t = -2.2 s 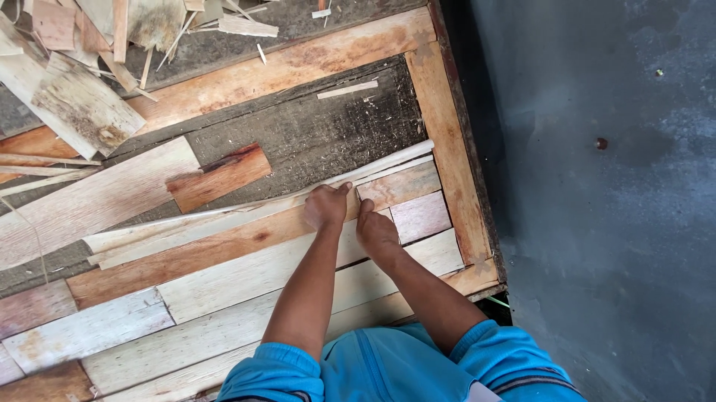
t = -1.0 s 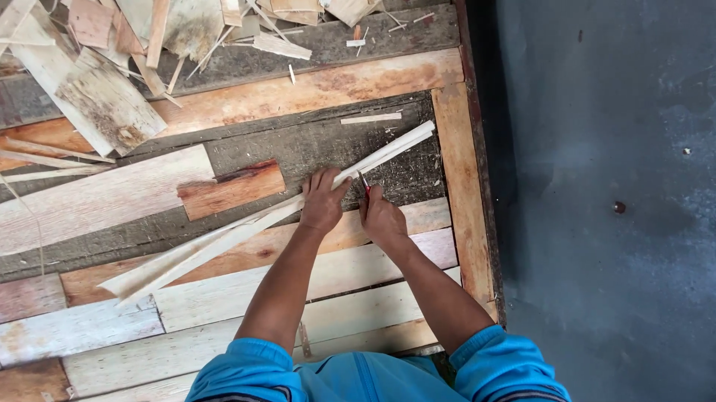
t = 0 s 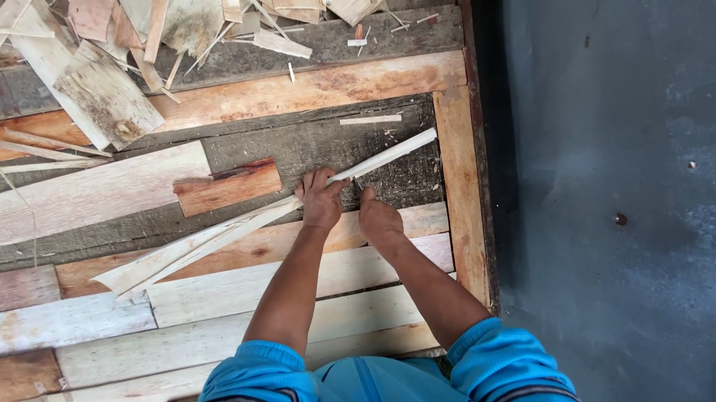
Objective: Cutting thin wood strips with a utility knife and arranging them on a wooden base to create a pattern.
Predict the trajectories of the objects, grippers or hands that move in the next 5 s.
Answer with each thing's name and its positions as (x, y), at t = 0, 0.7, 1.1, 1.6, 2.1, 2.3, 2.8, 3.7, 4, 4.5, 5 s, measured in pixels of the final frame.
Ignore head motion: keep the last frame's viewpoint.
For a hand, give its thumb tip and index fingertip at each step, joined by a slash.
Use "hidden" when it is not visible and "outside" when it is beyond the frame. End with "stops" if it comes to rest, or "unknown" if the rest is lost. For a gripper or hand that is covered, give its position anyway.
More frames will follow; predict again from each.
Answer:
red utility knife: (362, 193) (365, 196) (364, 189) (364, 189) (363, 190) (363, 188) (359, 187) (365, 194) (373, 209) (372, 216) (361, 263)
long curled pale veneer sheet: (268, 213) (266, 212) (266, 212) (267, 214) (266, 213) (266, 213) (266, 213) (260, 213) (262, 214) (256, 266) (258, 299)
left hand: (340, 184)/(346, 184) (338, 183)/(346, 183) (337, 182)/(345, 183) (338, 184)/(346, 185) (338, 184)/(345, 185) (339, 183)/(345, 185) (338, 184)/(345, 184) (335, 182)/(341, 185) (338, 185)/(342, 182) (330, 201)/(354, 186) (339, 282)/(344, 241)
right hand: (368, 208)/(374, 190) (372, 211)/(378, 195) (366, 204)/(374, 184) (365, 206)/(375, 186) (366, 204)/(373, 185) (363, 201)/(372, 189) (367, 206)/(373, 186) (372, 210)/(376, 192) (362, 209)/(371, 205) (365, 197)/(364, 200) (359, 236)/(362, 239)

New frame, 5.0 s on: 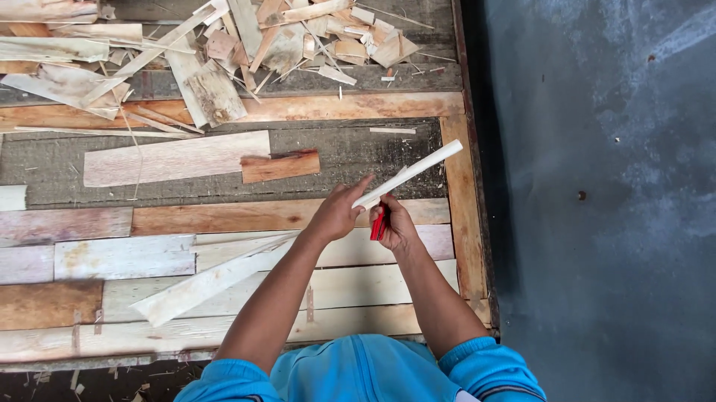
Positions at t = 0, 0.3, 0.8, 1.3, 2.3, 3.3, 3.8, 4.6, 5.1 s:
red utility knife: (379, 220) (360, 224) (324, 223) (303, 249) (313, 84) (340, 177) (339, 212) (323, 243) (293, 235)
long curled pale veneer sheet: (293, 240) (255, 265) (217, 294) (167, 276) (188, 33) (289, 63) stops
narrow pale veneer strip: hidden (400, 177) (298, 262) (314, 216) (324, 34) (337, 128) (349, 165) (305, 211) (285, 207)
left hand: (364, 209)/(373, 175) (339, 220)/(342, 187) (292, 232)/(295, 204) (263, 245)/(278, 227) (274, 65)/(281, 49) (327, 157)/(329, 150) (326, 193)/(332, 186) (300, 209)/(301, 204) (281, 199)/(284, 183)
right hand: (381, 196)/(382, 201) (348, 210)/(359, 210) (310, 227)/(310, 224) (289, 248)/(300, 240) (299, 73)/(309, 74) (324, 171)/(332, 167) (321, 204)/(329, 203) (316, 227)/(320, 227) (291, 240)/(291, 218)

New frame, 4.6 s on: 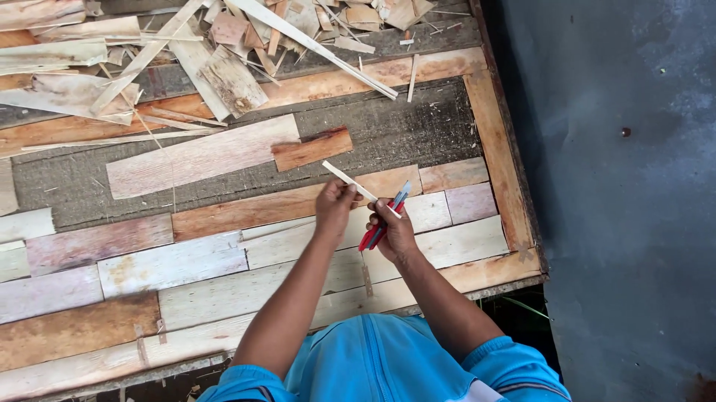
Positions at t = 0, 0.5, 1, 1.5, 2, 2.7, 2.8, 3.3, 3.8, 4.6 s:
red utility knife: (385, 218) (358, 214) (361, 207) (382, 181) (376, 227) (428, 215) (449, 209) (500, 156) (480, 159) (496, 146)
narrow pale veneer strip: (360, 189) (343, 187) (353, 192) (367, 208) (346, 197) (386, 204) (400, 198) (450, 163) (432, 152) (448, 161)
left hand: (354, 187)/(352, 182) (338, 179)/(338, 163) (346, 182)/(347, 167) (363, 194)/(365, 179) (340, 192)/(327, 175) (363, 186)/(352, 171) (375, 186)/(364, 175) (416, 165)/(412, 160) (421, 147)/(410, 144) (440, 165)/(452, 159)
right hand: (376, 202)/(378, 202) (357, 219)/(353, 197) (363, 210)/(360, 188) (380, 186)/(384, 166) (368, 215)/(362, 214) (416, 222)/(415, 218) (433, 207)/(433, 205) (487, 158)/(489, 153) (472, 167)/(470, 163) (490, 151)/(487, 147)

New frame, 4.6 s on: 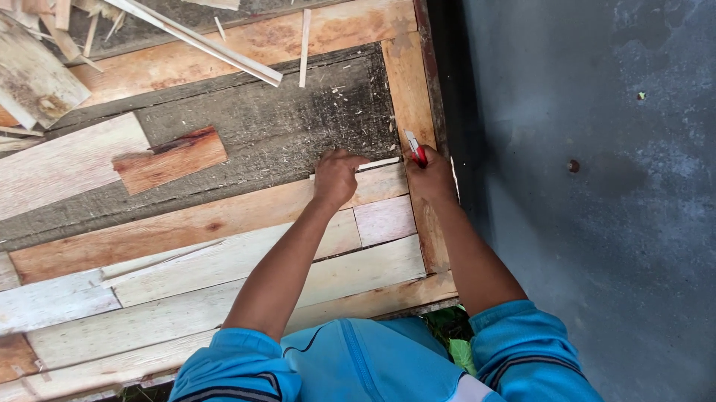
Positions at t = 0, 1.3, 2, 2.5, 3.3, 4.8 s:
left hand: (351, 171)/(367, 165) (378, 191)/(374, 164) (380, 194)/(375, 162) (374, 192)/(372, 161) (314, 202)/(303, 173) (321, 203)/(303, 172)

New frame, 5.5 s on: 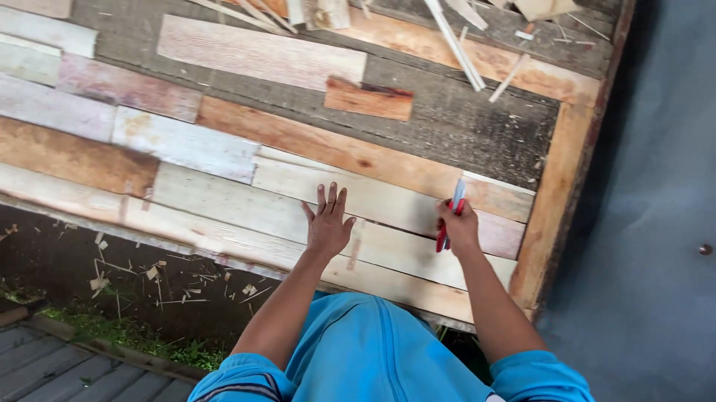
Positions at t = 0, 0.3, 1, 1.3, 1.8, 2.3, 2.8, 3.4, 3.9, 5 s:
red utility knife: (450, 217) (363, 216) (344, 188) (346, 192) (357, 184) (355, 183) (358, 184) (357, 185) (339, 180) (290, 144)
left hand: (353, 219)/(344, 190) (286, 208)/(277, 180) (259, 172)/(251, 144) (261, 172)/(252, 143) (274, 148)/(272, 113) (273, 148)/(276, 118) (272, 149)/(275, 118) (274, 151)/(276, 121) (252, 138)/(251, 108) (197, 120)/(202, 93)
right hand: (438, 204)/(443, 207) (347, 210)/(353, 201) (337, 199)/(353, 177) (340, 196)/(354, 175) (347, 188)/(366, 169) (347, 187)/(365, 167) (350, 189)/(368, 168) (350, 189)/(368, 169) (333, 184)/(345, 160) (284, 151)/(294, 125)

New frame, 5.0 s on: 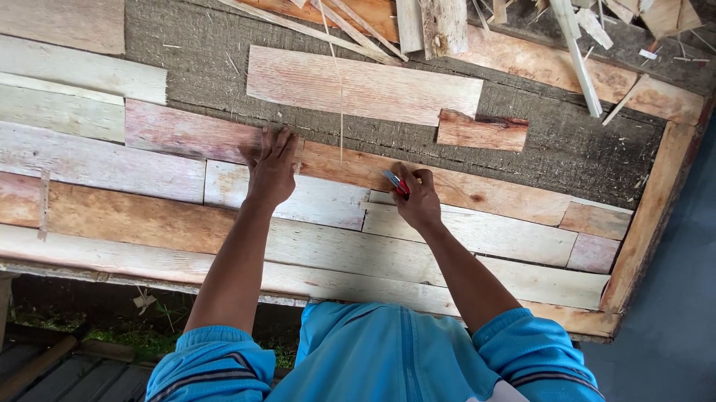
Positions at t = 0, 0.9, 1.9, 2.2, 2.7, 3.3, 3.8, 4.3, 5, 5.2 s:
red utility knife: (399, 186) (419, 202) (419, 222) (421, 223) (464, 186) (492, 128) (507, 99) (495, 57) (482, 145) (476, 155)
short tapered pale veneer sliver: (381, 198) (381, 198) (383, 211) (382, 214) (413, 180) (438, 145) (438, 100) hidden hidden hidden
short reddish-brown veneer piece: (482, 131) (482, 131) (482, 131) (482, 131) (482, 131) (480, 132) (482, 101) outside stops
wide pinkish veneer plank: (362, 88) (362, 88) (362, 88) (362, 88) (362, 88) (362, 88) (362, 88) (362, 88) (365, 103) (354, 104)
left hand: (294, 167)/(297, 136) (351, 192)/(357, 182) (371, 216)/(375, 213) (371, 215)/(372, 213) (414, 172)/(415, 166) (433, 140)/(443, 118) (432, 106)/(422, 75) (370, 114)/(354, 97) (359, 122)/(333, 105) (337, 110)/(311, 110)
right hand: (393, 194)/(401, 165) (412, 209)/(420, 194) (423, 230)/(426, 221) (423, 231)/(425, 222) (462, 192)/(462, 175) (488, 151)/(494, 120) (504, 117)/(512, 103) (482, 69)/(504, 44) (466, 127)/(474, 131) (459, 143)/(467, 141)

